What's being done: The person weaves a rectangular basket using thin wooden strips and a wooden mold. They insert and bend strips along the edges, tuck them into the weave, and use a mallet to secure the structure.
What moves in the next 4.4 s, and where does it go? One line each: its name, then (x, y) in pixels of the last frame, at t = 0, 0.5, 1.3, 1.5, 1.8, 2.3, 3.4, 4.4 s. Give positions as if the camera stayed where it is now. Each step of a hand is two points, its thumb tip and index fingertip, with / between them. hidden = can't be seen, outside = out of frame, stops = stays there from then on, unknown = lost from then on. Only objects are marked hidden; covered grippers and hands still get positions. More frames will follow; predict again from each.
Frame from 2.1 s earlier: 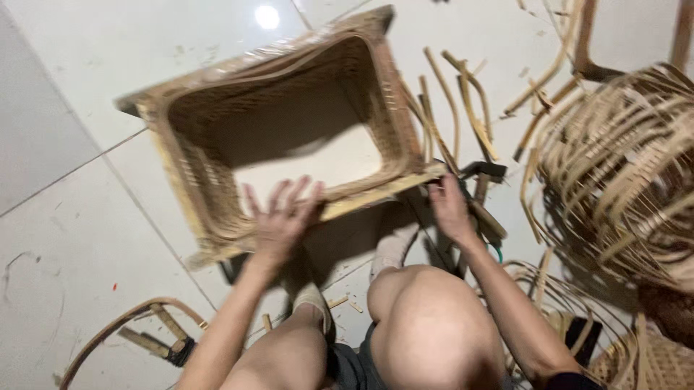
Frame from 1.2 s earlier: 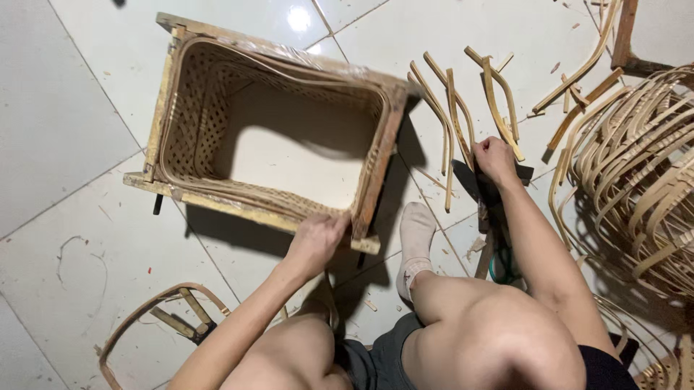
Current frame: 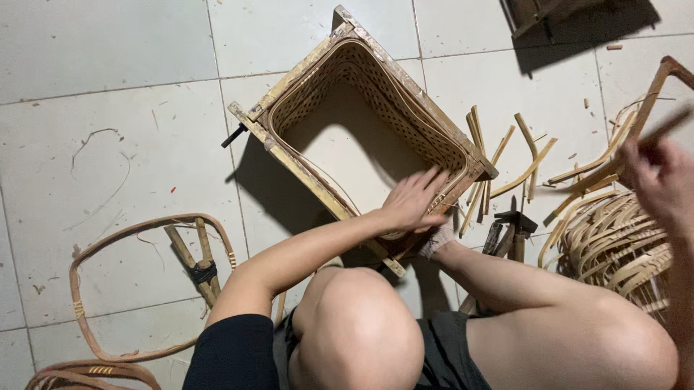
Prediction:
short bent bamboo strip: (638, 146) (445, 142) (419, 145) (408, 160) (381, 135) (379, 121) (383, 110) (383, 110)
short bent bamboo strip: hidden hidden hidden hidden hidden (480, 143) (445, 160) (392, 167)
left hand: (449, 222)/(448, 169) (451, 166)/(457, 169) (432, 163)/(432, 168) (417, 170)/(414, 159) (416, 176)/(416, 170) (419, 180)/(412, 188) (446, 197)/(449, 165) (409, 183)/(402, 186)
right hand: (607, 152)/(605, 154) (392, 39)/(396, 43) (365, 70)/(358, 55) (350, 94)/(346, 74) (345, 98)/(344, 87) (474, 92)/(476, 86) unknown

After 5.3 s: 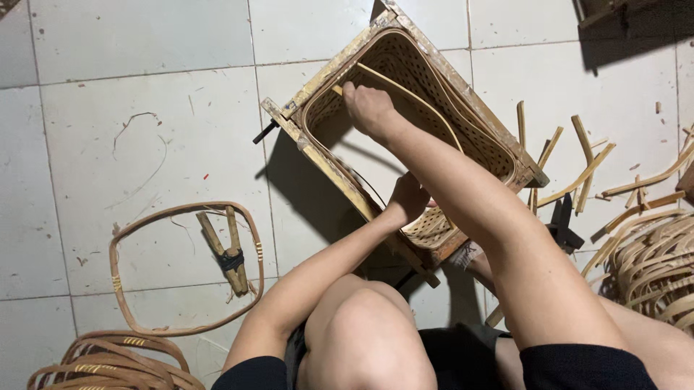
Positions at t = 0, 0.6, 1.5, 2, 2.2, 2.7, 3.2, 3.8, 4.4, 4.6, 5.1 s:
short bent bamboo strip: (399, 149) (408, 152) (443, 135) stops
wooden-handled knife: (562, 217) (562, 217) (562, 217) (562, 217) (581, 247) (605, 223) stops
long wooden-handled hammer: (553, 244) (553, 244) (553, 244) (553, 244) (553, 244) (571, 283) (558, 276) (568, 259) outside outside outside
left hand: (432, 180)/(428, 170) (439, 177)/(434, 175) (343, 208)/(360, 181) (395, 228)/(394, 195) (398, 236)/(404, 201) (399, 235)/(404, 203) (427, 216)/(415, 179) (447, 107)/(426, 71) (452, 102)/(435, 70) stops
right hand: (358, 96)/(357, 96) (368, 96)/(360, 88) (454, 219)/(444, 220) (519, 221)/(521, 214) (535, 260)/(552, 256) (518, 252)/(541, 251) (511, 249)/(530, 244) (533, 258)/(564, 252) (560, 223)/(547, 194) (539, 226)/(495, 198) (536, 222)/(491, 196)

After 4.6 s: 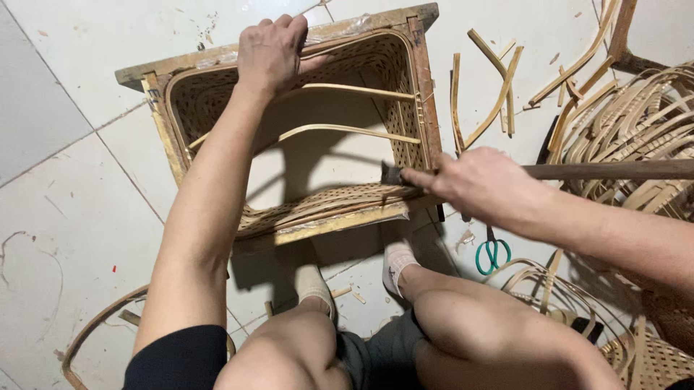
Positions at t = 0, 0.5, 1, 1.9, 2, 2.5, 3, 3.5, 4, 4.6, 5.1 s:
woven basket in wooden mold: (298, 128) (298, 128) (305, 130) (327, 121) (325, 125) (320, 126) (320, 126) (321, 116) (322, 114) (322, 124) (307, 132)
short bent bamboo strip: (310, 86) (310, 86) (310, 86) (310, 86) (310, 86) (310, 86) (310, 86) (310, 86) (310, 86) (307, 72) (482, 56)
short bent bamboo strip: (314, 127) (314, 127) (314, 127) (314, 127) (314, 127) (314, 127) (314, 127) (314, 127) (313, 109) (302, 92) (497, 60)
long wooden-handled hammer: (520, 173) (503, 167) (495, 66) (325, 190) (308, 200) (502, 115) (488, 177) (486, 206) stops
left hand: (326, 60)/(295, 32) (331, 60)/(296, 33) (334, 61)/(297, 35) (351, 48)/(314, 26) (349, 51)/(314, 30) (231, 79)/(161, 21) (188, 108)/(129, 56) (240, 165)/(193, 142) (244, 174)/(195, 143) (239, 177)/(196, 150) (225, 179)/(199, 148)
right hand: (455, 174)/(402, 162) (453, 170)/(400, 159) (436, 71)/(391, 67) (319, 198)/(271, 213) (297, 214)/(245, 226) (496, 134)/(514, 114) (489, 159)/(510, 142) (436, 80)/(437, 63) (232, 169)/(251, 166) (213, 141)/(231, 132) (456, 50)/(466, 44)

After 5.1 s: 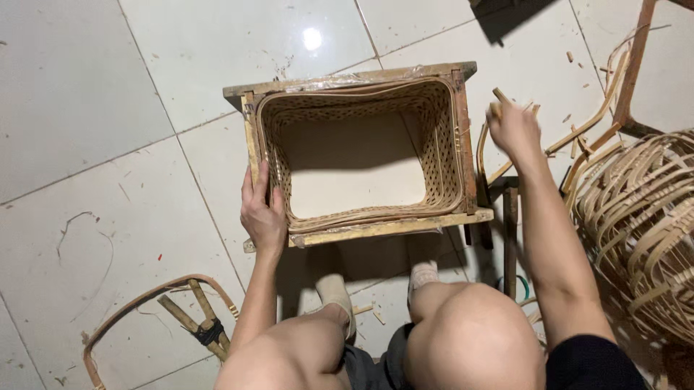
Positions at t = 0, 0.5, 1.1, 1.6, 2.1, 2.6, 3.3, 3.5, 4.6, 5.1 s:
woven basket in wooden mold: (360, 154) (357, 152) (348, 162) (323, 159) (312, 146) (304, 142) (305, 139) (305, 138) (370, 156) (370, 156)
short bent bamboo strip: (507, 114) (505, 160) hidden hidden hidden hidden hidden hidden hidden hidden
short bent bamboo strip: (520, 117) (515, 167) hidden hidden hidden hidden hidden hidden hidden hidden
long bamboo rim strip loop: hidden (356, 95) (368, 90) (555, 122) stops
long bamboo rim strip loop: hidden hidden hidden hidden (674, 333) (674, 333) (657, 345) (675, 353) (491, 56) (398, 117)
left hand: (276, 190)/(262, 160) (273, 190)/(256, 160) (256, 186)/(222, 167) (233, 184)/(220, 168) (222, 186)/(205, 168) (214, 182)/(201, 164) (218, 185)/(204, 164) (222, 183)/(208, 164) (335, 102)/(345, 83) (282, 143)/(290, 132)
right hand: (484, 107)/(493, 105) (368, 76)/(363, 74) (469, 42)/(461, 31) (630, 138)/(672, 131) (589, 328)/(609, 329) (591, 320)/(597, 316) (524, 340)/(524, 345) (544, 345)/(544, 354) (508, 171)/(524, 120) (396, 207)/(359, 197)

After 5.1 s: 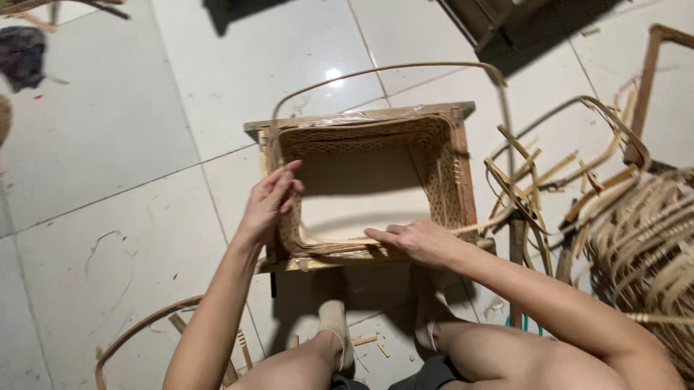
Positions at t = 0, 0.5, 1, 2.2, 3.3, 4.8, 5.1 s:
long bamboo rim strip loop: (390, 152) (376, 164) (397, 164) (382, 254) (417, 262) (360, 160) (361, 163)
left hand: (290, 174)/(299, 164) (269, 190)/(267, 174) (291, 196)/(284, 177) (380, 263)/(380, 245) (375, 275)/(369, 261) (320, 256)/(310, 242) (327, 272)/(307, 245)
right hand: (399, 237)/(363, 226) (380, 247)/(349, 236) (395, 245)/(363, 233) (446, 265)/(432, 244) (448, 284)/(416, 261) (375, 243)/(358, 238) (372, 246)/(361, 242)

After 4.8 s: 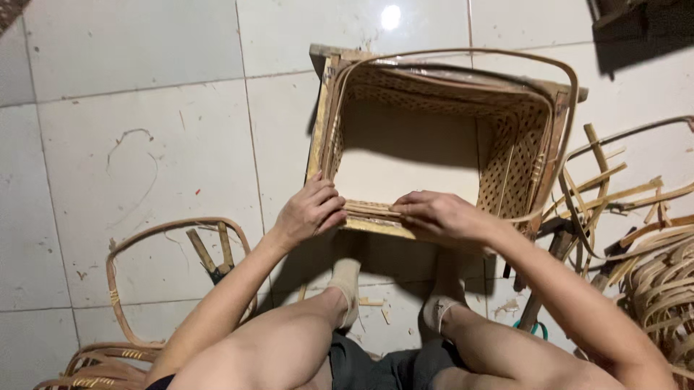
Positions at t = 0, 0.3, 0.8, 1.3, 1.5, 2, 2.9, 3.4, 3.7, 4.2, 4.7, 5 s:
woven basket in wooden mold: (439, 149) (437, 148) (439, 151) (435, 158) (438, 161) (434, 159) (430, 159) (429, 166) stops
long bamboo rim strip loop: (450, 135) (448, 137) (447, 139) (437, 140) (428, 140) (420, 141) (416, 141) (411, 147) (414, 150) (416, 154) (418, 155) (418, 166)
left hand: (347, 218)/(340, 200) (349, 235)/(335, 202) (351, 231)/(333, 205) (345, 233)/(331, 206) (341, 237)/(328, 208) (339, 239)/(322, 214) (335, 234)/(317, 208) (340, 249)/(321, 223) (341, 251)/(322, 224) (343, 254)/(325, 227) stops
right hand: (408, 220)/(391, 210) (405, 222)/(391, 213) (403, 221)/(392, 213) (475, 170)/(478, 155) (552, 126)/(566, 127) (557, 138)/(551, 120) (494, 251)/(487, 232) (434, 239)/(430, 230) (437, 241)/(433, 233) (394, 241)/(396, 237) (435, 78)/(429, 64) (430, 92)/(426, 92)

